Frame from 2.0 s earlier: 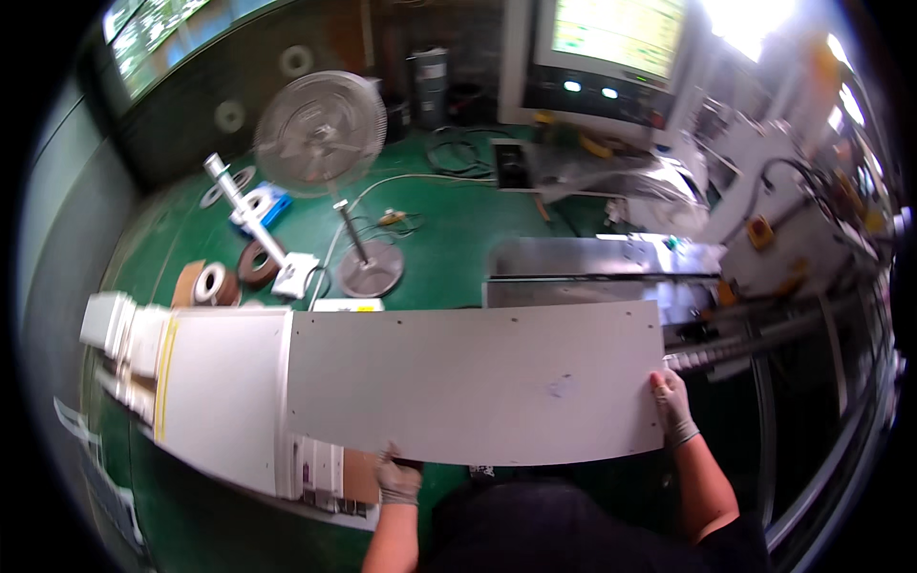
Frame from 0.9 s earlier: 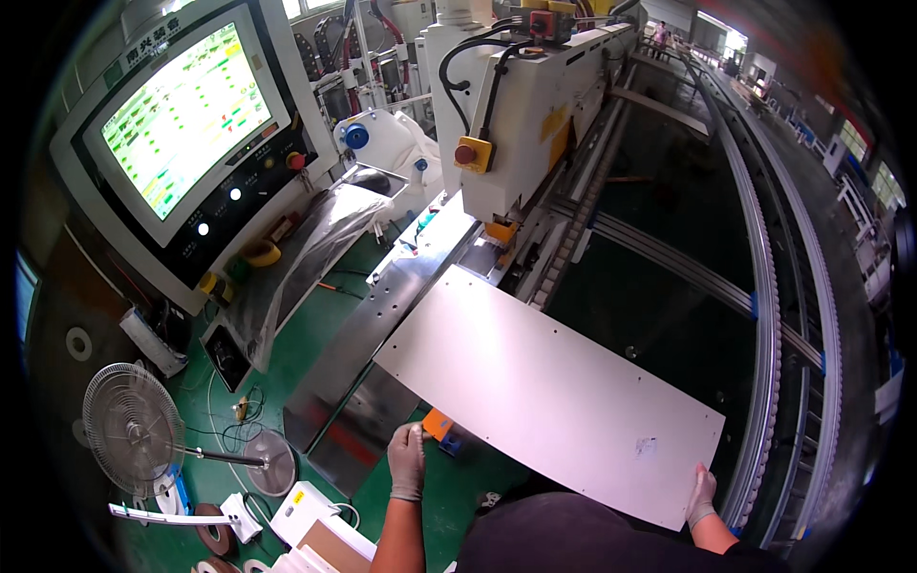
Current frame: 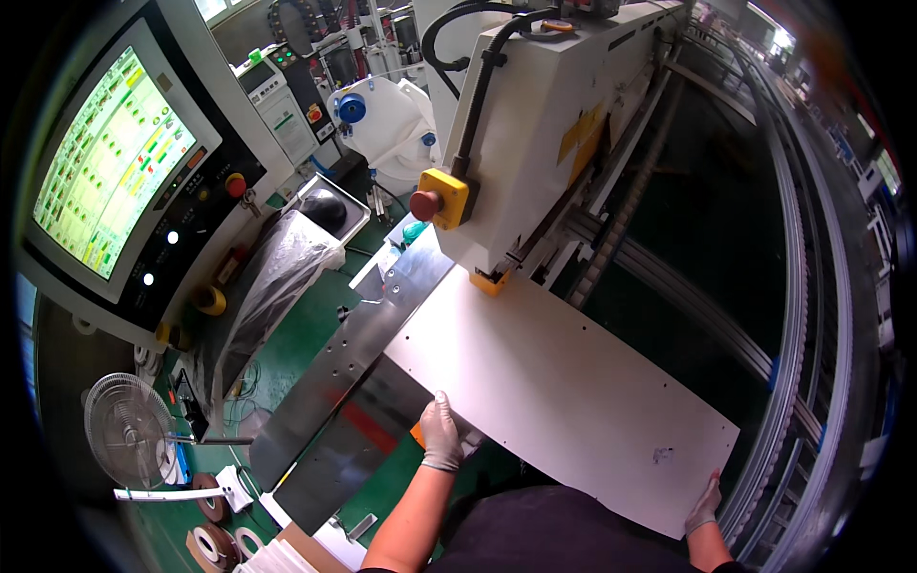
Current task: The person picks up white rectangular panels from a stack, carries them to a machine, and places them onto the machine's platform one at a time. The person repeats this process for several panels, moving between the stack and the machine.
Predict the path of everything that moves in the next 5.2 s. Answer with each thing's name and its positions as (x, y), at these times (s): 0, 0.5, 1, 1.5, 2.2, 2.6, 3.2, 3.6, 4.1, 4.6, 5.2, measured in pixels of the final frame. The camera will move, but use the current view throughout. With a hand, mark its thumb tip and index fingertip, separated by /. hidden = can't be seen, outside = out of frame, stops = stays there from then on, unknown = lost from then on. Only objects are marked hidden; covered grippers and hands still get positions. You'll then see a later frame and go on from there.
long narrow white panel: (562, 398) (628, 333) (660, 293) hidden hidden hidden hidden hidden hidden hidden hidden
left hand: (440, 393)/(457, 404) (488, 315)/(507, 320) (473, 452)/(454, 430) outside outside outside outside outside outside outside outside
right hand: (718, 470)/(701, 465) (718, 410)/(729, 404) (577, 428)/(573, 415) (506, 478)/(504, 476) (414, 536)/(419, 528) (421, 555)/(423, 549) (429, 553)/(430, 545) (442, 558)/(443, 549) outside outside (408, 568)/(422, 570)

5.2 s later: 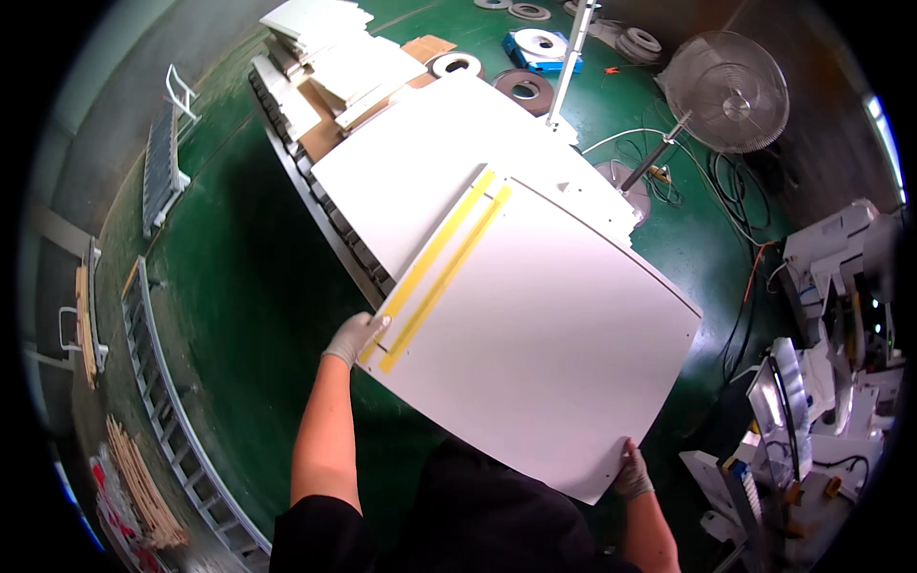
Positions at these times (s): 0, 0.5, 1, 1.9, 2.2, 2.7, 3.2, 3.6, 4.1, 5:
white panel with yellow stripes: (533, 329) (605, 356) (718, 428) (751, 507) (773, 489) (787, 465) (778, 457) (724, 483) (774, 481) (731, 528)
left hand: (387, 319)/(379, 329) (399, 335)/(407, 349) (534, 308)/(506, 329) (756, 384)/(735, 373) (767, 367)/(752, 368) (736, 394)/(750, 379) (731, 400)/(748, 379) (722, 407)/(707, 412) (729, 419)/(707, 422) (754, 468)/(756, 456)
right hand: (634, 438)/(608, 439) (686, 454)/(667, 465) (668, 542)/(649, 545) outside/(581, 569) outside/(579, 565) outside outside outside/(597, 567) outside outside

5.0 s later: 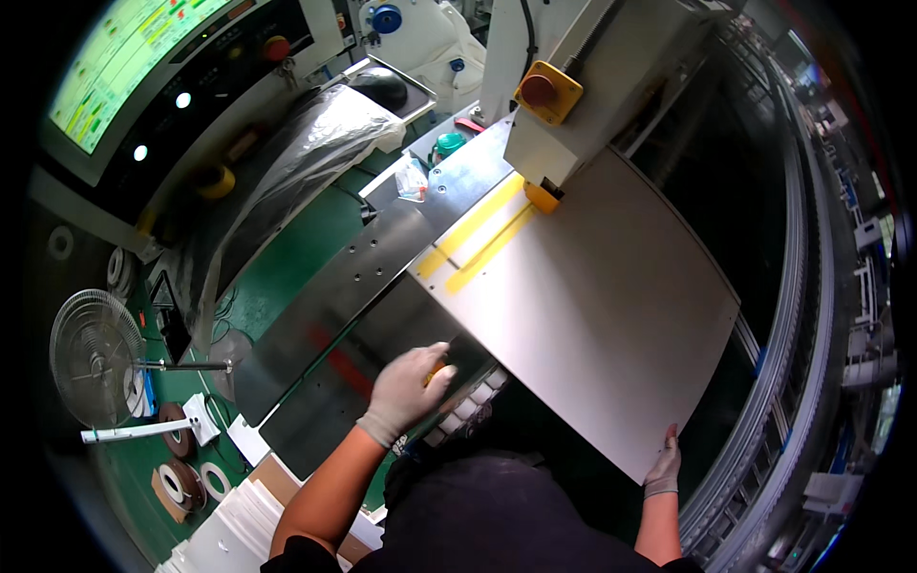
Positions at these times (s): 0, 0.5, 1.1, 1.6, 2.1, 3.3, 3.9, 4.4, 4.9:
white panel with yellow stripes: (595, 301) (640, 252) (736, 238) (736, 238) (736, 238) (736, 238) (736, 238) hidden hidden
wide white panel with small label: (214, 560) (214, 560) (214, 560) (214, 560) (214, 560) outside outside outside outside
left hand: (447, 375)/(437, 348) (388, 405)/(359, 355) (384, 399)/(353, 351) (388, 402)/(356, 357) (363, 503)/(348, 494) outside outside outside outside
right hand: (676, 425)/(658, 418) (704, 366)/(697, 362) (526, 365)/(523, 358) (442, 400)/(459, 399) (454, 365)/(464, 361) (413, 419)/(425, 408) (417, 427)/(425, 411) (347, 495)/(354, 484) (326, 542)/(333, 524)

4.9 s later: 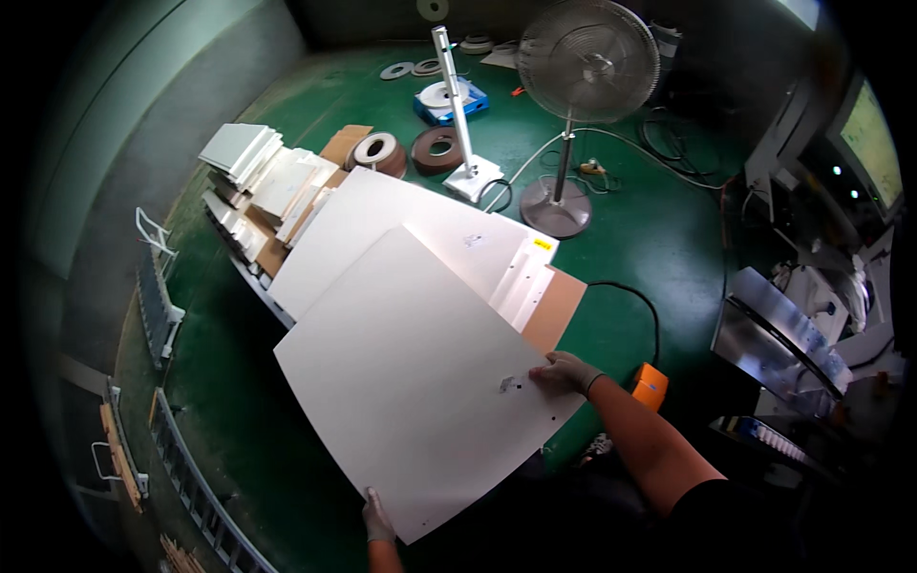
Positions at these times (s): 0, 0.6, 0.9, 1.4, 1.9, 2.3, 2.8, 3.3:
wide white panel with small label: (418, 375) (680, 445) (798, 501) hidden hidden hidden hidden hidden
left hand: (367, 489)/(382, 486) (392, 461)/(407, 455) (440, 430)/(446, 423) (535, 464)/(532, 464) (581, 464)/(577, 469) (601, 478)/(599, 481) (613, 479)/(610, 477) (643, 492)/(629, 491)
right hand: (530, 369)/(537, 369) (636, 426)/(641, 437) (679, 477)/(674, 484) (692, 547)/(688, 547) (714, 528)/(745, 523) (721, 570)/(718, 561) (680, 552)/(667, 537) (692, 555)/(681, 545)

